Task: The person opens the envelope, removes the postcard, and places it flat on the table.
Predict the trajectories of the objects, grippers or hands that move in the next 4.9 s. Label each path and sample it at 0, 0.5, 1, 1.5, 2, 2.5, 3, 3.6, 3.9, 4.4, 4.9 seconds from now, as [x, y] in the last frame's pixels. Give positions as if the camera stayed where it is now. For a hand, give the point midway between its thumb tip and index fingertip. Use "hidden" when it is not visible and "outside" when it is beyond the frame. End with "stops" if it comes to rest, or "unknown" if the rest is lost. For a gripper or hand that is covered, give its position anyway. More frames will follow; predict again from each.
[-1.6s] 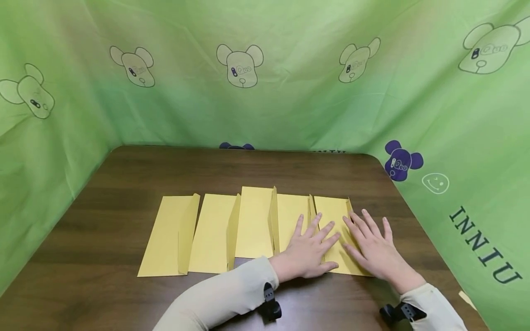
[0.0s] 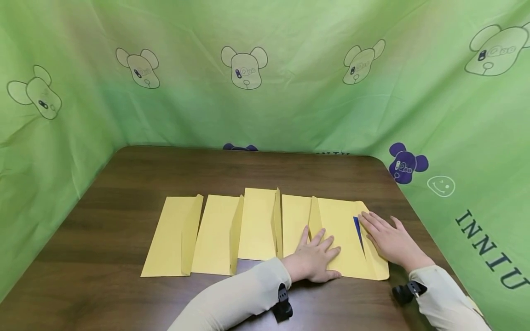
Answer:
right hand: [377, 227] [372, 218] [371, 223] [369, 226] [371, 225] [374, 227] [374, 227] [377, 225] stops

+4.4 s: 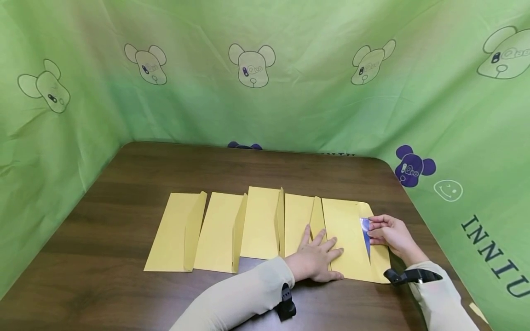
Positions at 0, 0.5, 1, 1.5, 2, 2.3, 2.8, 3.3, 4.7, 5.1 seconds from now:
blue postcard with white text: [366, 235] [368, 238] [371, 238] [375, 232] [380, 231] [384, 229] [388, 223] [380, 215] [363, 187] [362, 184]
right hand: [380, 227] [382, 225] [386, 221] [397, 215] [406, 214] [412, 212] [415, 208] [411, 201] [396, 184] [394, 182]

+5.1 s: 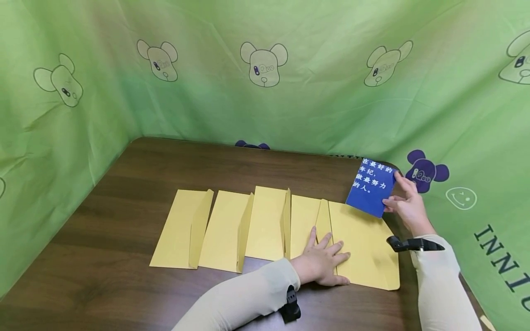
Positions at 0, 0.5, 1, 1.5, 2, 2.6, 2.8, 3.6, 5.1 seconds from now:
blue postcard with white text: [371, 188] [369, 185] [365, 182] [361, 176] [353, 178] [347, 183] stops
right hand: [405, 187] [403, 185] [393, 187] [389, 183] [380, 181] [376, 186] [377, 185] [384, 178] [352, 209]

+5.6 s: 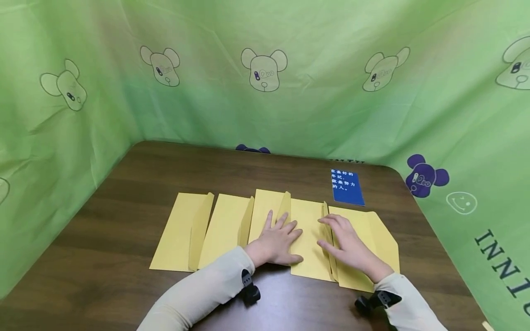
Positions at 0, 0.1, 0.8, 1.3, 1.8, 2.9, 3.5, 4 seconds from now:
right hand: [333, 231] [330, 233] [323, 245] [336, 241] [340, 242] [343, 245] [340, 247] [339, 234]

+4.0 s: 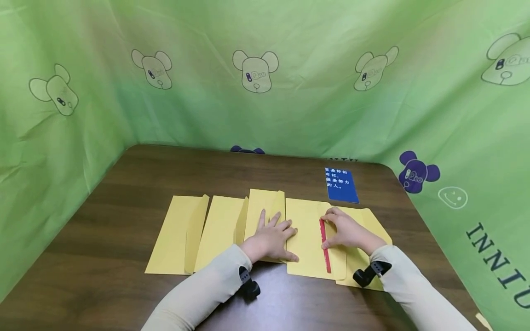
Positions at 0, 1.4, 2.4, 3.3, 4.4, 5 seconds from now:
right hand: [334, 232] [336, 229] [340, 228] [349, 223] [352, 236] [350, 239]

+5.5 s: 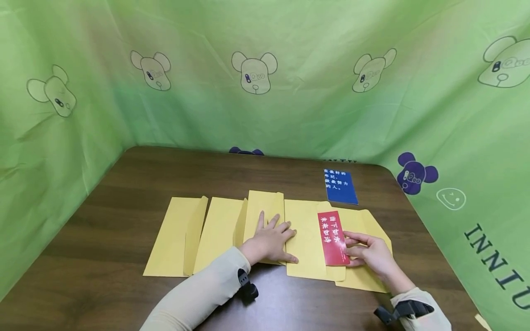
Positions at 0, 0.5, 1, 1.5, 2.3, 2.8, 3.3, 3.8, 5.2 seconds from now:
red postcard with white text: [334, 238] [339, 235] [346, 229] [341, 213] [327, 190] [318, 178] [312, 178] [309, 182] [307, 186]
right hand: [357, 240] [369, 238] [375, 231] [371, 215] [360, 195] [349, 184] [339, 182] [335, 185] [329, 185]

